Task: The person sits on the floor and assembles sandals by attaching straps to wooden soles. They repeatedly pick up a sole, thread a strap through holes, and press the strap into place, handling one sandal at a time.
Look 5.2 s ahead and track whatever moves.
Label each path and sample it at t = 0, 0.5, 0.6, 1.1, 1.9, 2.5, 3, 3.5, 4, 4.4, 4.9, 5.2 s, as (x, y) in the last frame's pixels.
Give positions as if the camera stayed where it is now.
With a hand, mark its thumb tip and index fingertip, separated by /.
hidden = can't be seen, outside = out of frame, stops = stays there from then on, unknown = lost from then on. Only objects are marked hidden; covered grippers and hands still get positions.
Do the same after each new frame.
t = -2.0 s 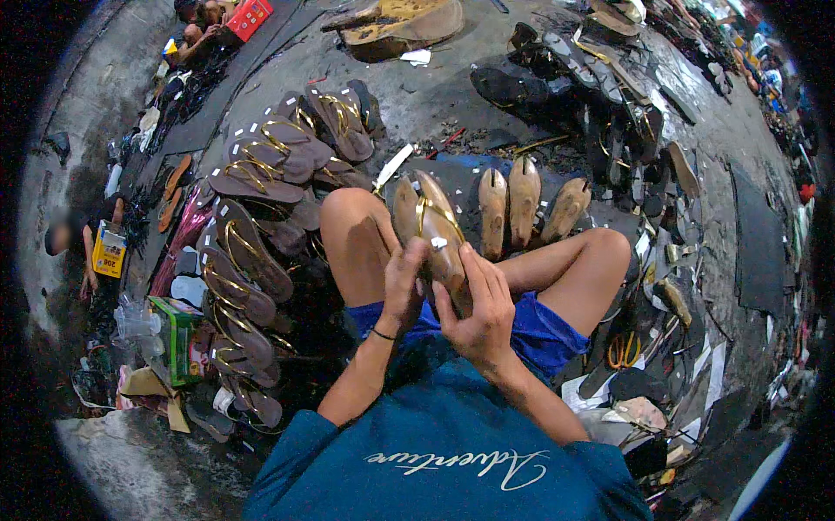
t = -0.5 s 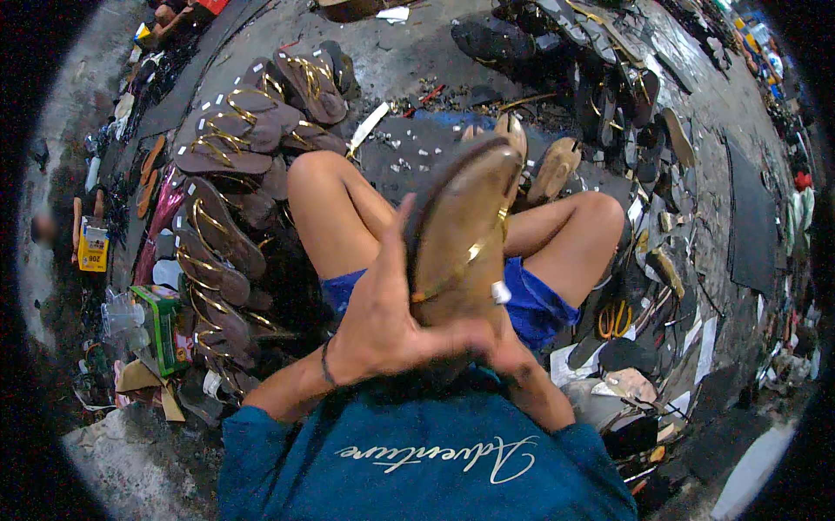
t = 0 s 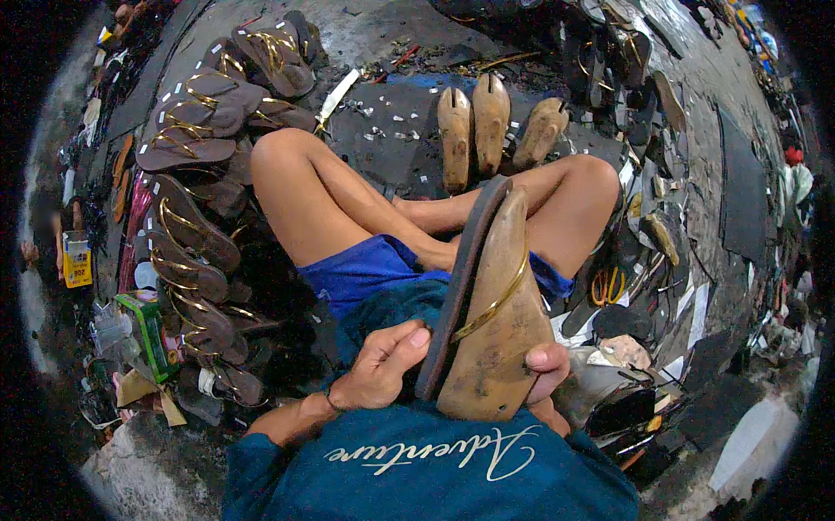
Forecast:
brown sandal with gold straps: (463, 287) (518, 243) (488, 214) (437, 207) (344, 155) (168, 236) (189, 284) stops
brown sandal with gold straps: hidden hidden hidden hidden hidden hidden (545, 42) (361, 221) (391, 301) (391, 247) (343, 181) (355, 232)
wooden shoe last: (496, 319) (553, 293) (511, 282) (479, 223) (429, 139) (410, 121) (410, 121) (410, 121) (410, 121) (405, 110) (441, 252) (378, 235)
left hand: (423, 335)/(426, 355) (427, 309)/(448, 276) (410, 299)/(418, 250) (389, 269)/(387, 245) (291, 125)/(351, 97) (156, 235)/(132, 225) (288, 156)/(266, 127) (369, 246)/(351, 184) (380, 315)/(378, 286) (403, 269)/(411, 234) (345, 185)/(367, 172) (327, 231)/(382, 211)
right hand: (538, 354)/(483, 293) (505, 379)/(479, 298) (489, 303)/(497, 225) (402, 279)/(419, 230) (431, 142)/(435, 117) (511, 82)/(515, 71) (559, 64)/(568, 56) (451, 250)/(457, 194) (426, 310)/(414, 281) (398, 150)/(406, 110) (491, 286)/(471, 256) (396, 286)/(414, 236)

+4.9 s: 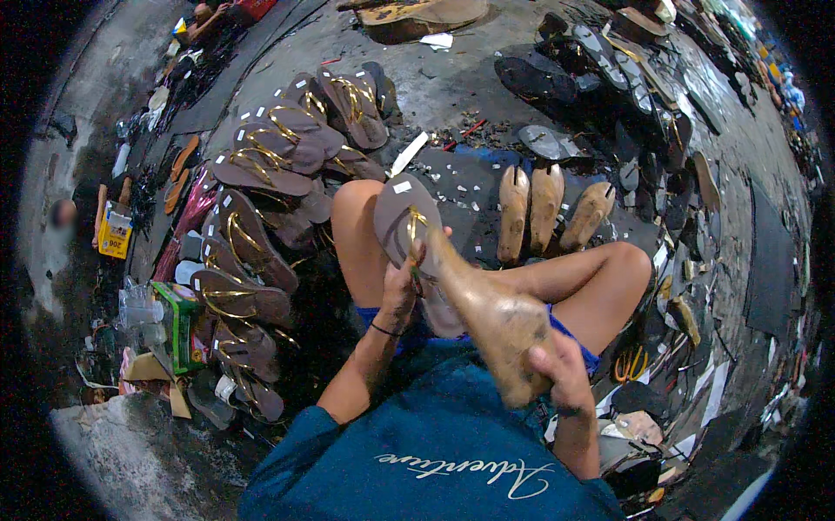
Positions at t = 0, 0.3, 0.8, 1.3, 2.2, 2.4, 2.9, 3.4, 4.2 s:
brown sandal with gold straps: (412, 241) (416, 288) (441, 242) (430, 265) (491, 281) (498, 318) (516, 319) (466, 291) (393, 185)
wooden shoe last: (493, 319) (438, 295) (454, 240) (444, 271) (512, 318) (519, 356) (535, 359) (519, 298) (494, 223)
left hand: (416, 246)/(434, 236) (391, 283)/(440, 273) (444, 255)/(433, 225) (437, 295)/(436, 256) (493, 362)/(465, 287) (464, 348)/(465, 349) (461, 377)/(472, 381) (430, 345)/(426, 309) (353, 152)/(418, 138)
right hand: (531, 353)/(516, 326) (447, 343)/(471, 302) (455, 301)/(490, 260) (457, 357)/(479, 301) (510, 379)/(477, 317) (551, 377)/(514, 325) (549, 397)/(518, 338) (434, 350)/(452, 299) (498, 245)/(511, 218)

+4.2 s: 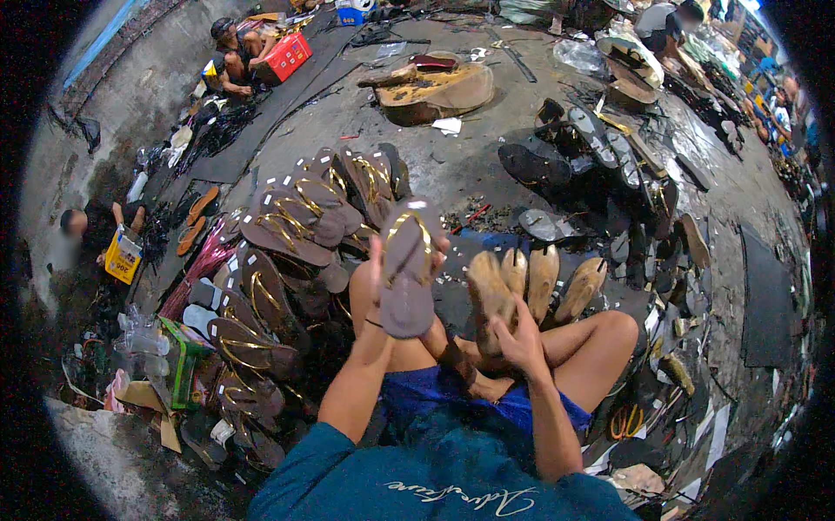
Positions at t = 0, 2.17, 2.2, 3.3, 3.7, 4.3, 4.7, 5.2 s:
brown sandal with gold straps: (407, 267) (255, 283) stops
brown sandal with gold straps: (548, 225) (443, 369) (446, 371) (413, 345) (444, 303) (433, 325) (473, 368) (443, 331)
wooden shoe last: (492, 300) (457, 268) stops
wooden shoe last: (514, 274) (514, 274) (516, 293) (420, 342) (452, 320) (443, 346) (451, 397) (437, 362)
left hand: (371, 234)/(427, 225) (444, 365)/(438, 339) (445, 360)/(441, 336) (387, 338)/(435, 327) (443, 336)/(444, 310) (410, 346)/(424, 327) (396, 457)/(447, 377) (426, 412)/(416, 338)
right hand: (495, 319)/(507, 295) (504, 314)/(520, 292) (509, 297)/(531, 283) (431, 378)/(448, 347) (457, 359)/(474, 324) (449, 406)/(485, 354) (492, 422)/(461, 409) (487, 403)/(478, 369)

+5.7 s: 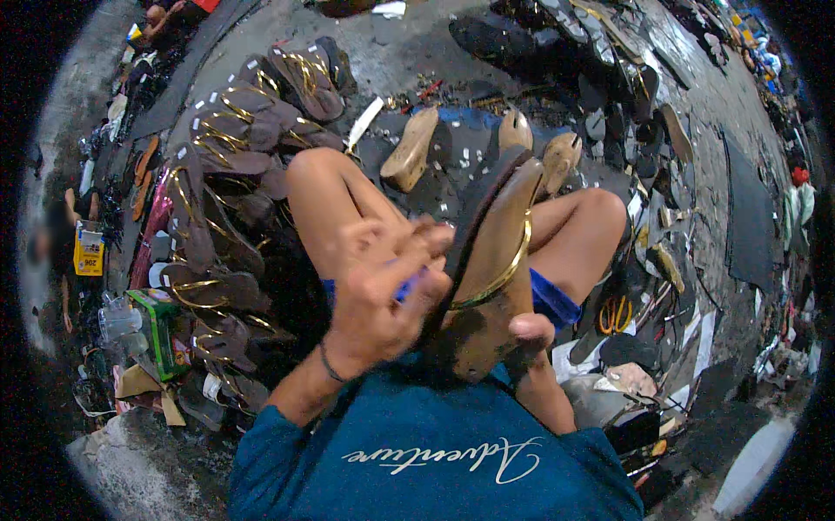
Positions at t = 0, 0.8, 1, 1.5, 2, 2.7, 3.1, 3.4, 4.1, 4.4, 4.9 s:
brown sandal with gold straps: (476, 247) (564, 295) (487, 221) (461, 226) (325, 161) (229, 159) stops
brown sandal with gold straps: hidden hidden hidden hidden hidden (489, 42) (414, 95) (450, 250) (400, 260) (405, 253) (372, 205)
wooden shoe last: (496, 274) (538, 388) (512, 350) (454, 267) (410, 205) (483, 153) stops
wooden shoe last: (515, 134) (515, 134) (515, 134) (515, 134) (515, 134) (515, 134) (515, 134) (515, 134) (515, 134) (522, 135) (459, 239)
left hand: (452, 284)/(433, 240) (454, 345)/(471, 337) (430, 295)/(430, 253) (410, 282)/(407, 251) (303, 175)/(305, 159) (354, 94)/(346, 76) (404, 73)/(395, 65) (435, 257)/(439, 211) (377, 243)/(373, 220) (421, 261)/(430, 237) (360, 184)/(388, 179)
right hand: (526, 326)/(476, 241) (570, 357)/(519, 288) (482, 293)/(489, 236) (433, 284)/(467, 232) (434, 243)/(444, 195) (507, 59)/(542, 47) (457, 174)/(458, 154) (486, 264)/(486, 200) (547, 147)/(567, 138) (513, 169)/(540, 154) (506, 282)/(485, 256)

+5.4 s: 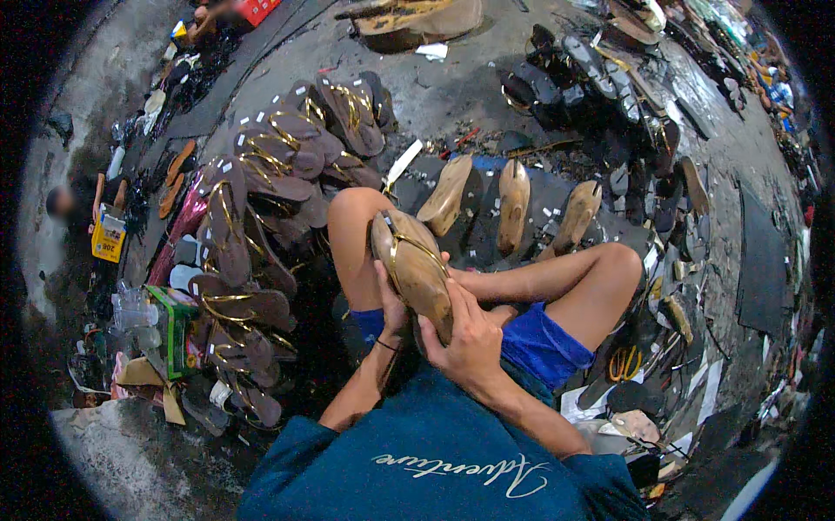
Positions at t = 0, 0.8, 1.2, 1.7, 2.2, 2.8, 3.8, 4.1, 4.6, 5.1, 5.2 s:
brown sandal with gold straps: (404, 267) (421, 241) (462, 293) (469, 285) (445, 264) (516, 341) (470, 263) (349, 183) (231, 236) hidden hidden
wooden shoe last: (417, 270) (424, 257) (438, 326) (441, 325) (479, 280) (542, 371) (497, 301) (416, 263) (550, 198) (544, 205) (544, 205)
left hand: (371, 262)/(429, 248) (390, 270)/(428, 239) (392, 390)/(431, 297) (390, 430)/(408, 314) (507, 367)/(450, 265) (480, 385)/(473, 401) (438, 351)/(431, 297) (329, 220)/(342, 196) (205, 228)/(196, 217) (519, 49)/(503, 37) (535, 34)/(515, 16)
right hand: (428, 321)/(455, 280) (440, 342)/(485, 277) (483, 349)/(461, 338) (463, 359)/(453, 355) (493, 405)/(496, 294) (590, 403)/(536, 345) (465, 341)/(497, 280) (449, 327)/(462, 268) (545, 213)/(560, 195) (581, 98)/(573, 71) (585, 96)/(569, 74)

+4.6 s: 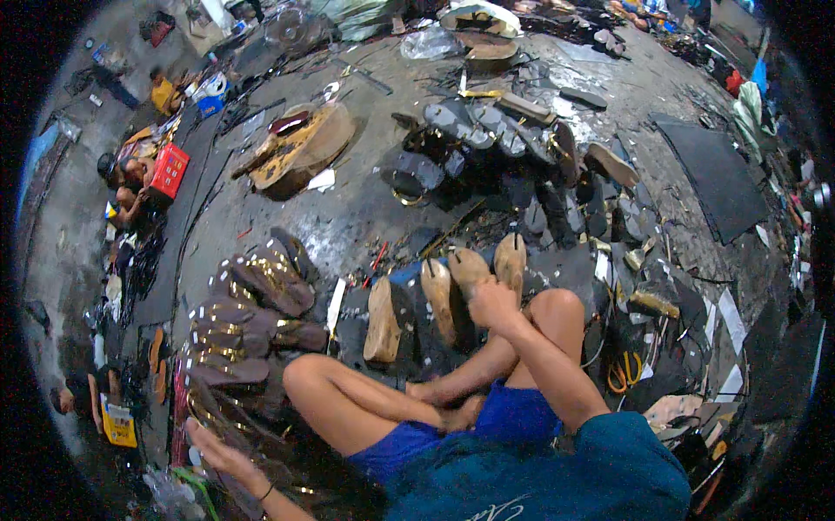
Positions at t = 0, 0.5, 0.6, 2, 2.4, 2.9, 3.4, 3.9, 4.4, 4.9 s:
brown sandal with gold straps: (222, 430) hidden hidden (239, 478) stops
brown sandal with gold straps: hidden hidden hidden (446, 224) (450, 416) (448, 478) (401, 427) (379, 396) (366, 413) (375, 384)
wooden shoe last: (472, 276) (470, 284) (470, 284) (470, 284) (470, 284) (470, 284) (470, 283) (471, 349) (388, 401) (386, 368)
stack of dark sandals: (446, 126) (446, 126) (441, 122) (448, 219) stops
left hand: (199, 431)/(188, 421) (377, 155)/(360, 148) (387, 128)/(363, 119) (457, 270)/(443, 253) (442, 432)/(435, 390) (444, 487)/(444, 465) (394, 424)/(376, 402) (372, 389)/(384, 373) (344, 417)/(388, 383) (371, 418)/(385, 369)
right hand: (470, 297)/(477, 272) (458, 162)/(438, 140) (462, 157)/(438, 144) (497, 243)/(502, 218) (471, 435)/(458, 403) (488, 477)/(455, 464) (446, 308)/(451, 281) (506, 380)/(486, 371) (406, 445)/(405, 409) (410, 436)/(409, 392)

